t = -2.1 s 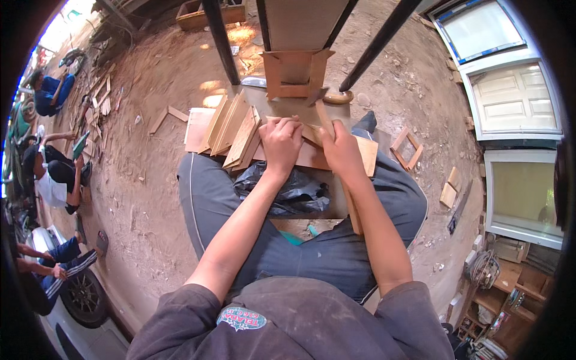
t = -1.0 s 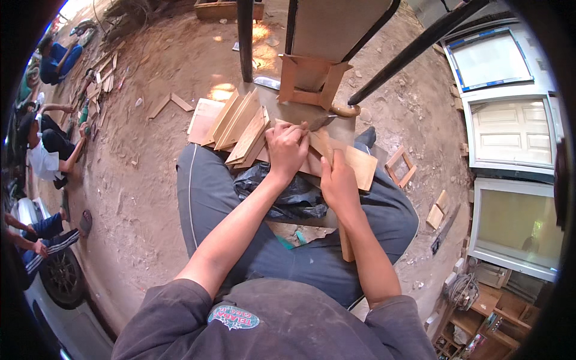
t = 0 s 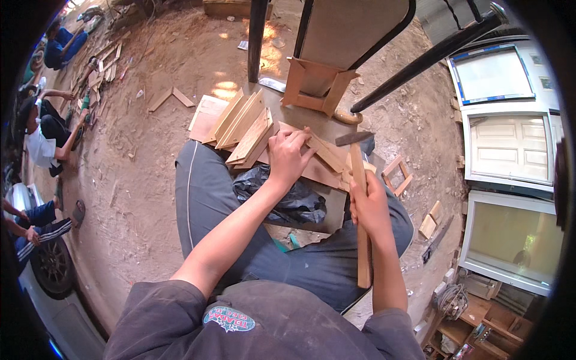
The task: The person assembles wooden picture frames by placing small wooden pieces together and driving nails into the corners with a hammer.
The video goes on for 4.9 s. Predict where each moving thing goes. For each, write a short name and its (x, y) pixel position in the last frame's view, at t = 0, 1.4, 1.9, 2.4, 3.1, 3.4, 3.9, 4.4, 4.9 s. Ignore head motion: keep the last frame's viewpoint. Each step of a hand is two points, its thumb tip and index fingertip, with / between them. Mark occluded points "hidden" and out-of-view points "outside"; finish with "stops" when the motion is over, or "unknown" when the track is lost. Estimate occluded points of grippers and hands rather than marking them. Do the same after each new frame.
hammer with wooden handle: (360, 187) (328, 152) (368, 180) (363, 184) (359, 185) (333, 190) (331, 186) (313, 160) (318, 160)
left hand: (315, 149)/(309, 136) (314, 155)/(311, 130) (264, 209)/(274, 194) (315, 169)/(317, 140) (306, 163)/(304, 134) (314, 178)/(323, 158) (303, 168)/(305, 163) (295, 158)/(306, 158) (298, 163)/(314, 167)
right hand: (350, 181)/(349, 179) (312, 142)/(317, 141) (352, 156)/(352, 161) (359, 151)/(350, 157) (352, 154)/(345, 159) (320, 162)/(320, 164) (321, 155)/(316, 162) (310, 143)/(317, 136) (355, 279)/(357, 279)

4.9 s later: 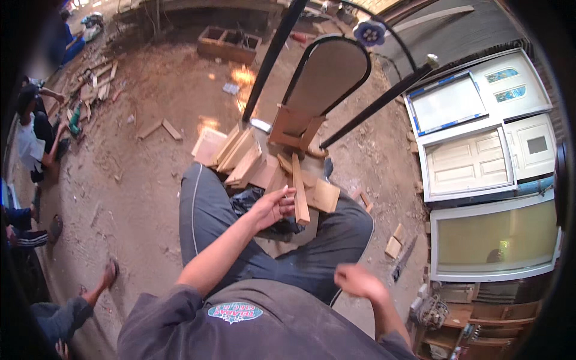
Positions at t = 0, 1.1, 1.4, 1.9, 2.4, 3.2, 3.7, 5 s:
left hand: (283, 187)/(295, 191) (283, 188)/(290, 195) (285, 223)/(286, 227) (340, 310)/(326, 311) (335, 314)/(322, 317) (304, 290)/(298, 294) (290, 231)/(283, 242) (282, 196)/(281, 188)
right hand: (336, 277)/(337, 279) (335, 335)/(340, 338) (329, 332)/(334, 336) (334, 337)/(333, 336) (334, 340)/(337, 341) (327, 308)/(332, 313) (324, 317)/(329, 316) (293, 195)/(301, 182)

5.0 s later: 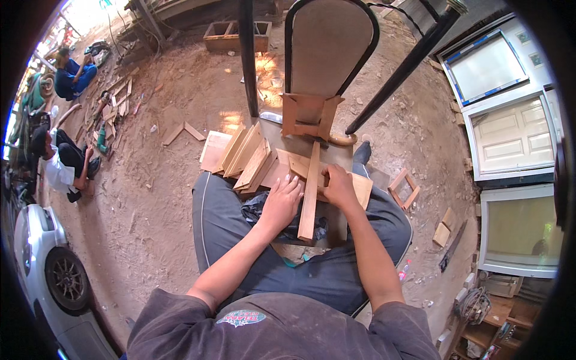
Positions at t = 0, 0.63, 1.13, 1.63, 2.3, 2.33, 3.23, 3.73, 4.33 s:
hammer with wooden handle: (311, 183) (311, 183) (334, 187) (344, 157) (324, 170) stops
left hand: (300, 195)/(299, 185) (300, 192)/(299, 184) (304, 190)/(302, 183) (304, 193)/(300, 187) (305, 196)/(301, 192) (304, 196)/(301, 192) (271, 181)/(275, 186) (279, 171)/(278, 169) (287, 160)/(283, 158)
right hand: (316, 191)/(324, 175) (314, 181)/(325, 169) (327, 186)/(325, 181) (339, 167)/(346, 157) (321, 180)/(328, 165) (322, 179)/(329, 164) (320, 183)/(327, 168) stops

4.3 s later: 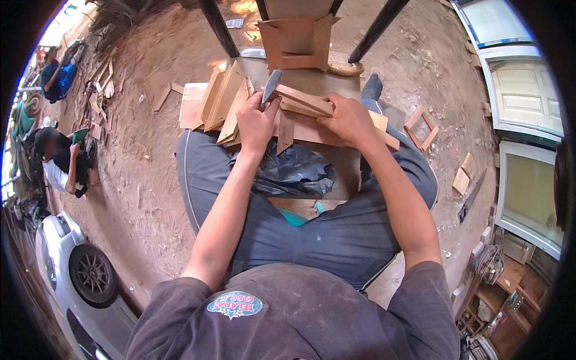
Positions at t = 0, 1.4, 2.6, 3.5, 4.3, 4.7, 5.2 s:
hammer with wooden handle: (324, 108) (324, 109) (324, 107) (338, 99) (321, 145) stops
long mitered wooden strip: (301, 109) (301, 109) (301, 109) (307, 105) (314, 106) stops
right hand: (321, 120)/(327, 102) (320, 120)/(325, 105) (322, 117)/(325, 103) (331, 115)/(340, 107) (313, 147)/(322, 144) stops

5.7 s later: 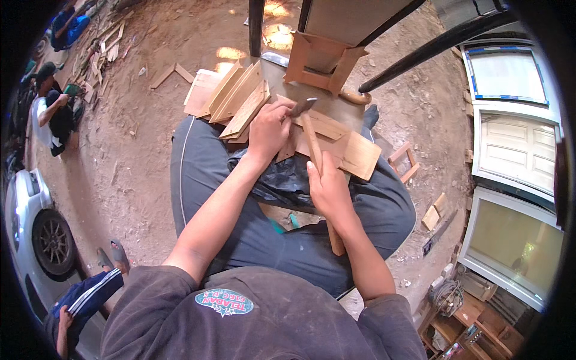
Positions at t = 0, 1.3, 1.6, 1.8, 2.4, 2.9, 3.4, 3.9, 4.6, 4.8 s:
hammer with wooden handle: (318, 162) (333, 150) (334, 132) (332, 130) (337, 134) (339, 135) (338, 136) stops
long mitered wooden strip: (324, 127) (312, 122) (311, 121) (310, 120) (314, 120) (315, 122) stops
left hand: (291, 118)/(291, 114) (298, 131)/(300, 105) (300, 131)/(301, 105) (299, 131)/(299, 98) (300, 128)/(294, 91) (300, 129)/(299, 99) (301, 129)/(299, 99) (298, 127)/(299, 100) (304, 120)/(300, 117) (303, 120)/(299, 119)
right hand: (311, 163)/(319, 161) (319, 153)/(327, 153) (314, 140)/(328, 130) (315, 136)/(326, 125) (317, 136)/(327, 127) stops

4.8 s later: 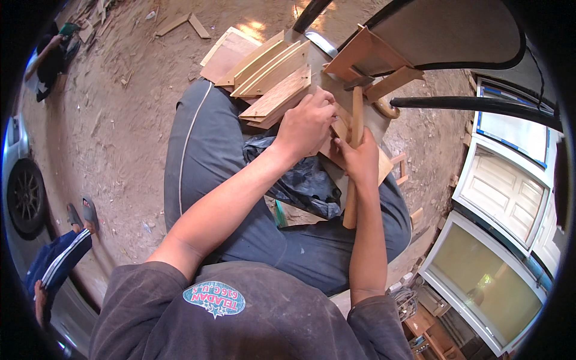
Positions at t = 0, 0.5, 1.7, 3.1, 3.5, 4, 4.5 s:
hammer with wooden handle: (356, 142) (357, 136) (344, 172) (344, 174) (340, 172) (342, 173) (390, 167)
long mitered wooden strip: (342, 127) (341, 123) (356, 137) (358, 140) (356, 137) (358, 139) (353, 133)
right hand: (337, 140)/(350, 133) (342, 136)/(354, 127) (339, 175)/(344, 171) (337, 175)/(342, 173) (335, 175)/(340, 174) (336, 175)/(341, 174) (382, 169)/(384, 164)

